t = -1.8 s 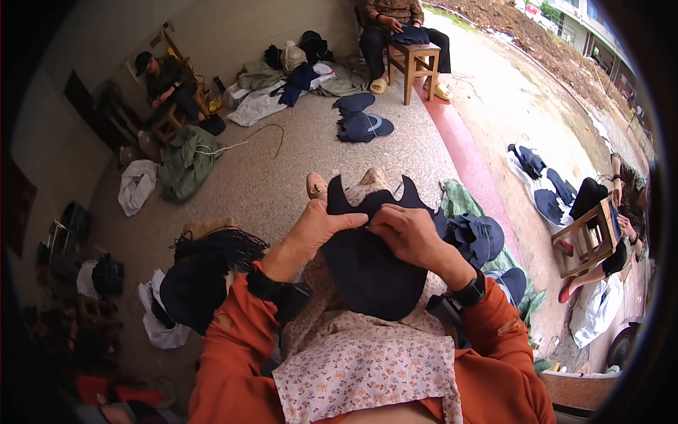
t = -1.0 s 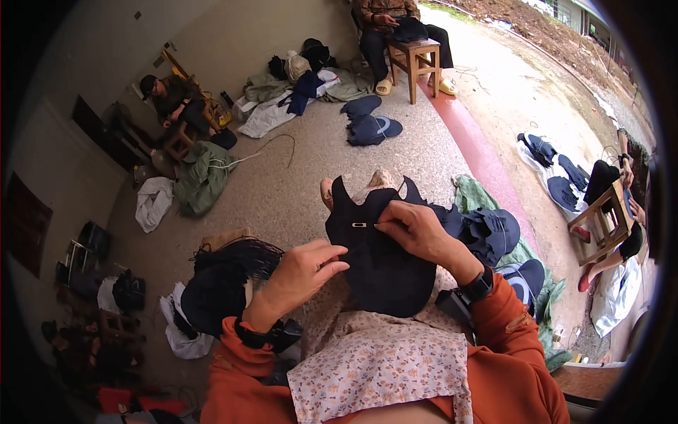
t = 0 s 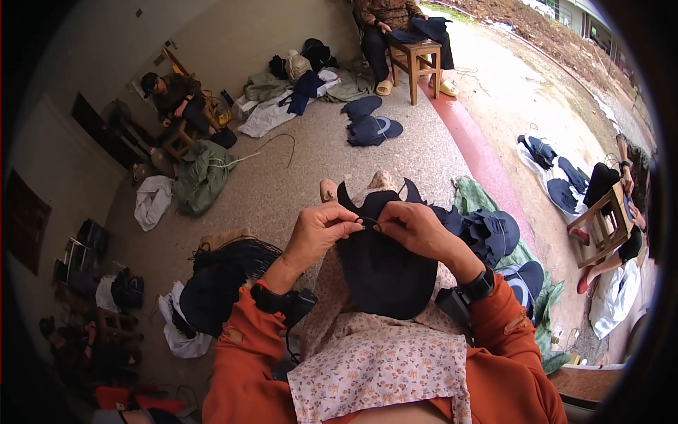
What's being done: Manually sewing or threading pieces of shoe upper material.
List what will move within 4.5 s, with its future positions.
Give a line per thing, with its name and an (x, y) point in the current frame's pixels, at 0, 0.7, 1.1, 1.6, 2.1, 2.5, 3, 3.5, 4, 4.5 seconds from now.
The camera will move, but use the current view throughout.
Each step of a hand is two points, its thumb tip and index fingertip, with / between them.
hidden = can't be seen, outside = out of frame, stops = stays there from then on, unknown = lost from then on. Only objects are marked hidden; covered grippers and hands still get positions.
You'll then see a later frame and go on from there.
dark navy fabric shoe upper: (386, 260) (386, 261) (386, 257) (402, 254) (387, 244) (384, 240) (391, 221) (392, 214) (381, 199) (377, 197)
metal lacing needle: (373, 226) (375, 226) (368, 226) (406, 228) hidden hidden hidden (389, 227) (384, 219) (385, 220)
black shoelace: (366, 219) (369, 221) (372, 223) (398, 242) (386, 231) (383, 232) (393, 220) (402, 210) (392, 197) (389, 194)
left hand: (355, 226)/(357, 221) (363, 234)/(364, 222) (341, 204)/(333, 197) (372, 209)/(369, 206) (347, 199)/(346, 214) (350, 189)/(331, 173) (359, 200)/(365, 205) (367, 226)/(371, 228) (374, 223)/(379, 228) (371, 221)/(378, 224)
right hand: (382, 229)/(384, 224) (384, 229)/(386, 226) (385, 230)/(388, 227) (422, 229)/(421, 227) (481, 200)/(478, 207) (422, 216)/(423, 216) (452, 149)/(445, 140) (410, 238)/(406, 233) (404, 227)/(397, 223) (402, 227)/(404, 228)

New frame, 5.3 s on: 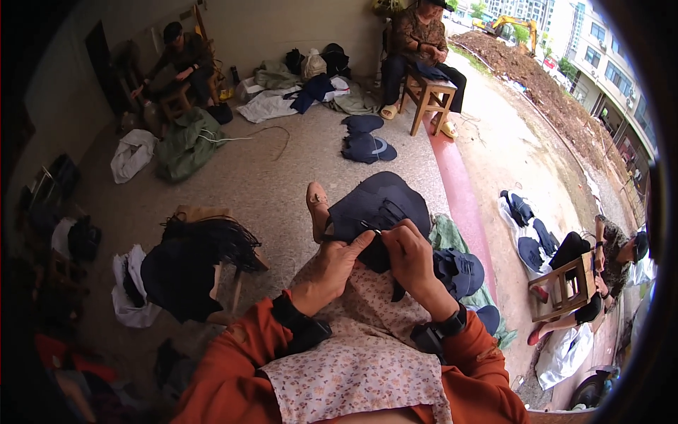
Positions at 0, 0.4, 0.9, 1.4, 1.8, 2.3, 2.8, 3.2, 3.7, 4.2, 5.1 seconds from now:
dark navy fabric shoe upper: (379, 212) (381, 214) (385, 211) (384, 211) (385, 212) (384, 213) (386, 217) (376, 212) (375, 252) (373, 258) (370, 264)
metal lacing needle: (376, 231) (369, 224) (364, 227) (367, 230) (369, 230) (363, 233) (378, 236) (430, 273) hidden hidden (416, 231)
black shoelace: (390, 212) (393, 209) (388, 211) (383, 211) (384, 210) (383, 213) (388, 217) (375, 209) (375, 230) (374, 250) (374, 248)
left hand: (369, 234)/(369, 228) (323, 228)/(321, 229) (342, 223)/(350, 211) (355, 219)/(358, 213) (361, 228)/(361, 220) (355, 236)/(357, 219) (353, 201)/(342, 221) (346, 195)/(351, 200) (397, 195)/(394, 202) (339, 214)/(321, 196) (347, 207)/(337, 217)
right hand: (388, 236)/(390, 239) (383, 236)/(387, 233) (380, 240)/(381, 236) (380, 238)/(378, 236) (377, 239)/(379, 236) (376, 243)/(379, 243) (391, 249)/(389, 247) (442, 281)/(439, 282) (417, 237)/(421, 232) (421, 240)/(422, 249) (401, 233)/(400, 240)

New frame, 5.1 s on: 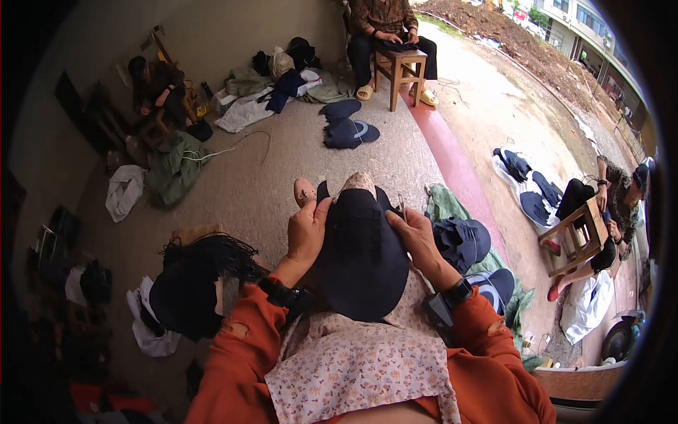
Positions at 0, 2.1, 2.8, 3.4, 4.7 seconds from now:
metal lacing needle: (403, 210) (402, 211) (389, 207) (381, 210) (364, 220)
left hand: (326, 200)/(320, 211) (367, 248)/(334, 191) (345, 243)/(340, 231) (349, 254)/(338, 252) (358, 221)/(352, 215)
right hand: (387, 215)/(388, 222) (395, 220)/(396, 223) (382, 217)/(385, 226) (379, 220)/(384, 228) (364, 231)/(370, 221)

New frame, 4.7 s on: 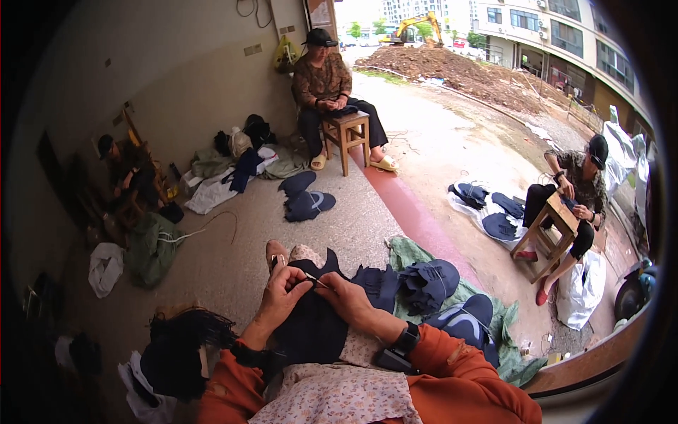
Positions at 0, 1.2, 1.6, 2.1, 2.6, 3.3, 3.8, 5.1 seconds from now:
metal lacing needle: (317, 282) (328, 276) (336, 286) (323, 303) (325, 310) (326, 302) (327, 304) (332, 295)
left hand: (310, 283)/(304, 279) (300, 275)/(300, 269) (281, 295)/(273, 287) (285, 279)/(275, 275) (282, 273)/(276, 273) (276, 272)/(273, 271) (300, 318)/(294, 308) (308, 319)/(299, 307)
right hand: (318, 292)/(323, 282) (329, 289)/(335, 285) (334, 301)/(339, 295) (333, 307)/(334, 300) (337, 312)/(336, 305) (339, 317)/(336, 311) (334, 317)/(332, 309) (336, 312)/(337, 302)

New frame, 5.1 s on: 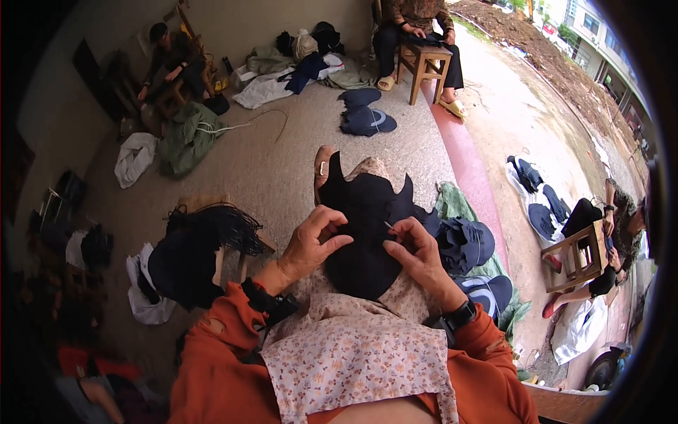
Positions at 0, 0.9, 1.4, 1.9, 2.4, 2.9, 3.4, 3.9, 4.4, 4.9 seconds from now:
metal lacing needle: (389, 226) (393, 215) (390, 216) (384, 211) (385, 213) hidden hidden hidden hidden (377, 206)
black shoelace: (367, 220) (381, 214) (380, 213) (377, 211) (374, 210) hidden hidden hidden hidden (373, 206)
left hand: (353, 245)/(348, 229) (373, 229)/(378, 212) (371, 229)/(377, 217) (368, 227)/(378, 216) (369, 230)/(382, 218) (367, 235)/(379, 224) (381, 197)/(384, 187) (381, 202)/(383, 197) (378, 207)/(378, 201) (368, 204)/(372, 201)
right hand: (387, 246)/(392, 235) (410, 224)/(409, 217) (402, 223)/(403, 220) (392, 219)/(395, 211) (392, 217)/(397, 214) (375, 212)/(397, 217) stops

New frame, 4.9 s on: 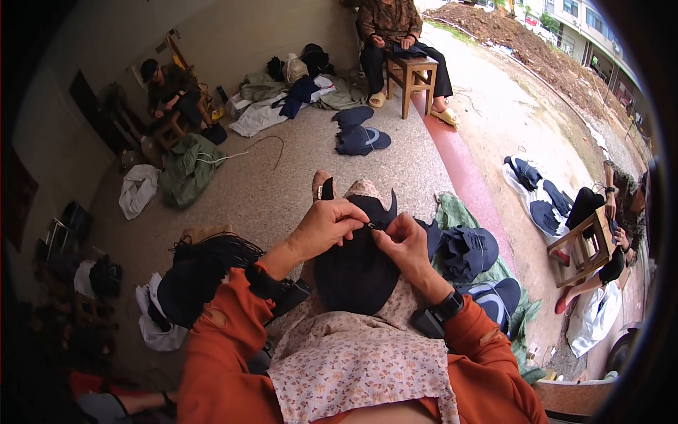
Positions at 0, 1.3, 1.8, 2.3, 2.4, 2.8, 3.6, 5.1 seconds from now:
dark navy fabric shoe upper: (357, 258) (358, 257) (361, 254) (361, 253) (361, 253) (369, 249) (364, 254) (364, 257)
metal lacing needle: (372, 226) hidden (384, 232) (437, 243) (437, 239) (438, 226) (392, 212) (381, 208)
black shoelace: (367, 227) hidden (363, 243) (364, 242) (364, 240) (366, 234) (370, 226) (370, 228)
left hand: (362, 225)/(366, 222) (379, 230)/(384, 223) (349, 182)/(339, 181) (337, 191)/(329, 199) (330, 193)/(327, 202) (345, 181)/(340, 179) (364, 226)/(363, 220) (365, 223)/(362, 218)
right hand: (374, 234)/(390, 235) (383, 233)/(393, 235) (396, 242)/(399, 236) (447, 257)/(447, 255) (490, 262)/(488, 267) (445, 232)/(446, 235) (384, 224)/(388, 230) (377, 219)/(380, 224)

